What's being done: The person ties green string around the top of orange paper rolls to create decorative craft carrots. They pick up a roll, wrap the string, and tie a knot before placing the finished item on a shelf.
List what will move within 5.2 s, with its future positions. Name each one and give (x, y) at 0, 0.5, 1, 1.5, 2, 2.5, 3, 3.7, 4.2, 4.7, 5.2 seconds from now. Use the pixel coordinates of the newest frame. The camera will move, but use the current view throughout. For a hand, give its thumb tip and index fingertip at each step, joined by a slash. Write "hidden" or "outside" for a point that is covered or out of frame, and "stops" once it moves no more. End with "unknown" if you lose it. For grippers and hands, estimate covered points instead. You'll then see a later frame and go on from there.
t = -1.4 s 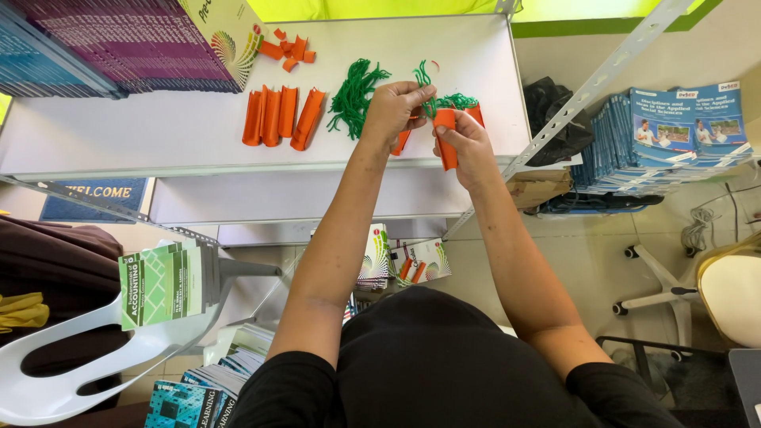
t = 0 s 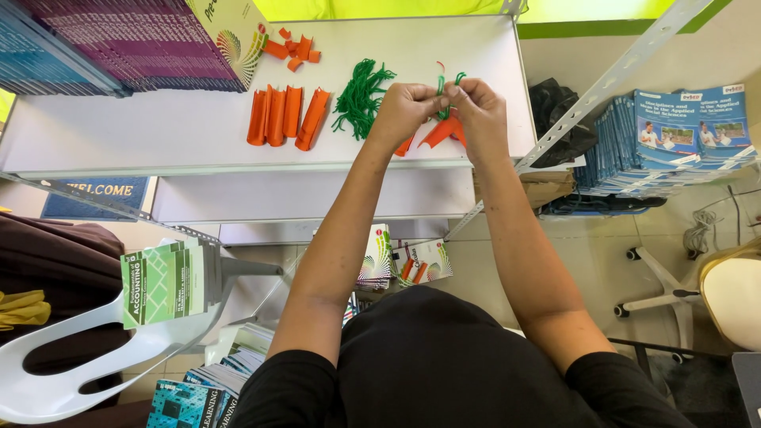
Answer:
left hand: (448, 98)/(447, 101) (446, 87)/(449, 80) (449, 88)/(450, 86) (448, 91)/(444, 74) (447, 92)/(447, 88) (449, 90)/(447, 81) (440, 90)/(441, 70) (436, 76)/(446, 73) (441, 71)/(444, 85) (426, 69)/(431, 79) (417, 75)/(421, 85)
right hand: (452, 87)/(449, 88) (466, 78)/(464, 77) (462, 84)/(455, 81) (463, 87)/(459, 83) (458, 93)/(457, 85) (459, 85)/(451, 81) (454, 90)/(451, 90) (457, 84)/(460, 80) (456, 81)/(461, 79) (458, 88)/(462, 87) (435, 109)/(446, 95)

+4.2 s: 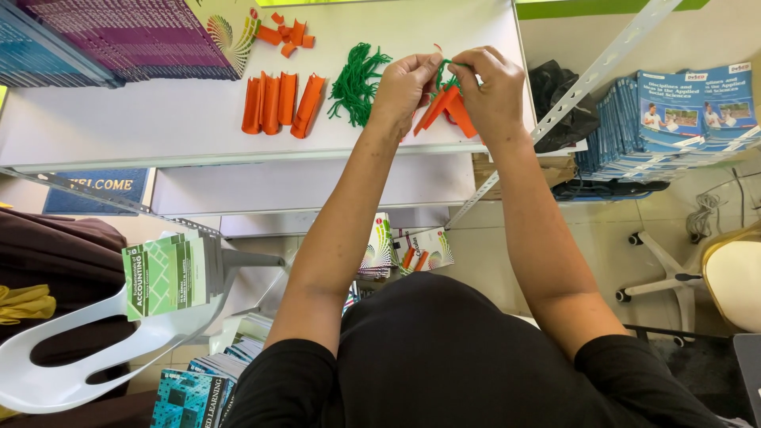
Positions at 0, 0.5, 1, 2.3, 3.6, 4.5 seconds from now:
orange paper roll: (434, 112) (438, 110) (428, 117) (445, 122) (451, 124) (448, 128)
piece of green string: (446, 75) (439, 71) (430, 83) (437, 84) (433, 100) (432, 106)
left hand: (438, 55)/(442, 69) (423, 53)/(429, 64) (415, 60)/(418, 71) (427, 47)/(435, 54) (435, 83)/(436, 95) (429, 88)/(433, 94)
right hand: (454, 64)/(459, 61) (456, 72)/(460, 69) (434, 94)/(444, 79) (445, 96)/(445, 94) (442, 106)/(444, 89) (438, 109)/(435, 102)

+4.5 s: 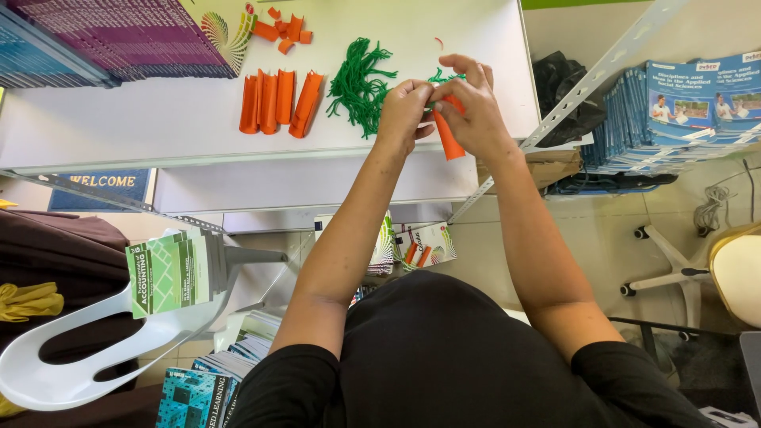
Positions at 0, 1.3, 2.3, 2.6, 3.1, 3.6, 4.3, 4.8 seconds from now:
piece of green string: (433, 105) (439, 81) (446, 83) (444, 82) stops
left hand: (430, 86)/(434, 92) (439, 92)/(439, 74) (438, 93)/(440, 77) (445, 90)/(448, 80) (448, 90)/(450, 86) (446, 87)/(447, 82) (438, 83)/(435, 83) (425, 82)/(426, 83)
right hand: (439, 108)/(436, 101) (455, 85)/(454, 82) (472, 77)/(466, 72) (466, 80)/(458, 84) (465, 70)/(462, 74) (465, 63)/(463, 67) (470, 60)/(465, 64) (444, 107)/(451, 75)

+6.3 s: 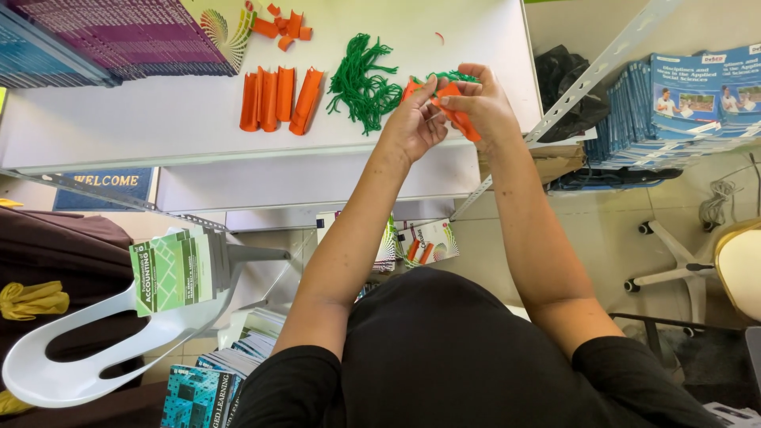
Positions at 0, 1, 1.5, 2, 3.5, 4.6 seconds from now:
orange paper roll: (460, 115) (450, 141) (460, 134) (451, 140) (441, 134) (440, 129)
left hand: (430, 76)/(440, 90) (438, 80)/(433, 79) (421, 82)/(417, 94) (432, 91)/(433, 93) (431, 78)/(432, 75) (429, 92)/(429, 95)
right hand: (446, 99)/(460, 69) (423, 123)/(429, 117) (434, 108)/(441, 104) (427, 115)/(434, 112) (438, 88)/(434, 93) (443, 90)/(447, 96)

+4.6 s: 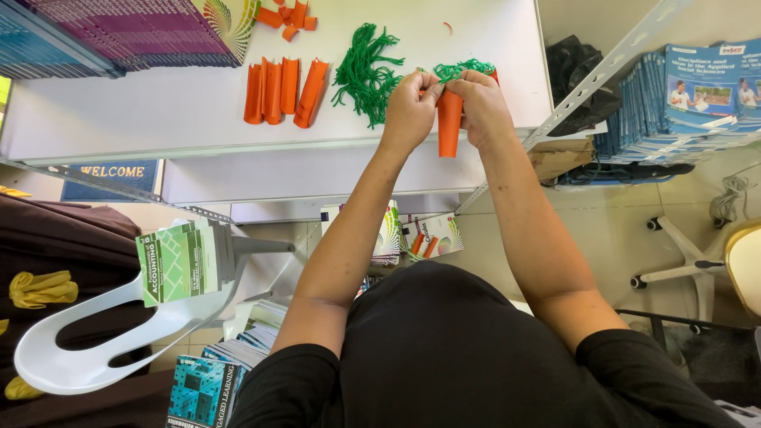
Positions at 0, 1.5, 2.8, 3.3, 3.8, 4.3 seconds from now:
orange paper roll: (448, 122) (449, 141) (456, 146) (449, 128) (448, 135) (450, 140)
piece of green string: (442, 84) (429, 94) (448, 102) (450, 100) (462, 96) (461, 101)
left hand: (438, 84)/(437, 88) (429, 86)/(420, 67) (430, 78)/(436, 89) (448, 89)/(451, 85) (459, 111)/(462, 106) (457, 110)/(459, 111)
right hand: (452, 82)/(456, 88) (436, 118)/(443, 87) (445, 107)/(448, 112) (451, 103)/(450, 107) (466, 91)/(465, 93) (465, 87)/(468, 90)

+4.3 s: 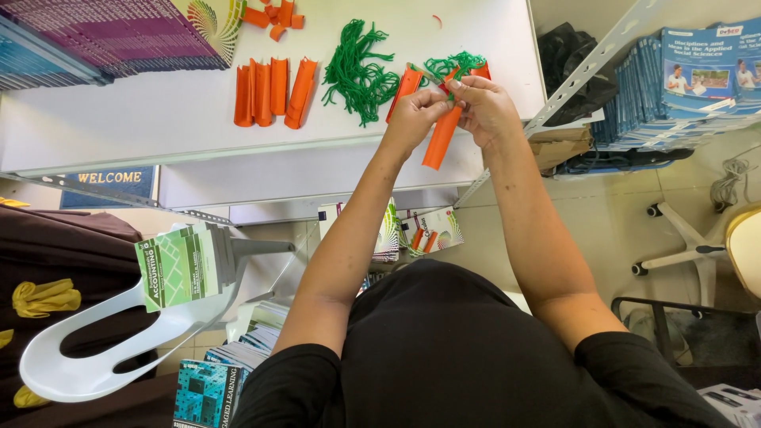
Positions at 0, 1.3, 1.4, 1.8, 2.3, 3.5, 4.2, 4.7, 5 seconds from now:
orange paper roll: (441, 134) (447, 122) (447, 122) (436, 124) (452, 132) (471, 95) stops
piece of green string: (451, 95) (444, 76) (444, 77) (433, 79) (434, 103) hidden (464, 67) stops
orange paper roll: (403, 94) (403, 94) (403, 94) (403, 94) (403, 94) (403, 94) (403, 94) (403, 94) (366, 103)
left hand: (448, 104)/(450, 105) (444, 87)/(443, 90) (444, 87)/(443, 91) (433, 89)/(430, 93) (431, 96)/(424, 83) (431, 107)/(421, 93) (466, 102)/(461, 77) (383, 99)/(382, 91) (394, 108)/(390, 104)
right hand: (454, 80)/(457, 83) (455, 76)/(453, 81) (455, 76)/(454, 82) (451, 79)/(442, 91) (444, 114)/(444, 103) (468, 73)/(474, 61) (479, 79)/(481, 67) (420, 101)/(430, 95) (408, 110)/(421, 98)

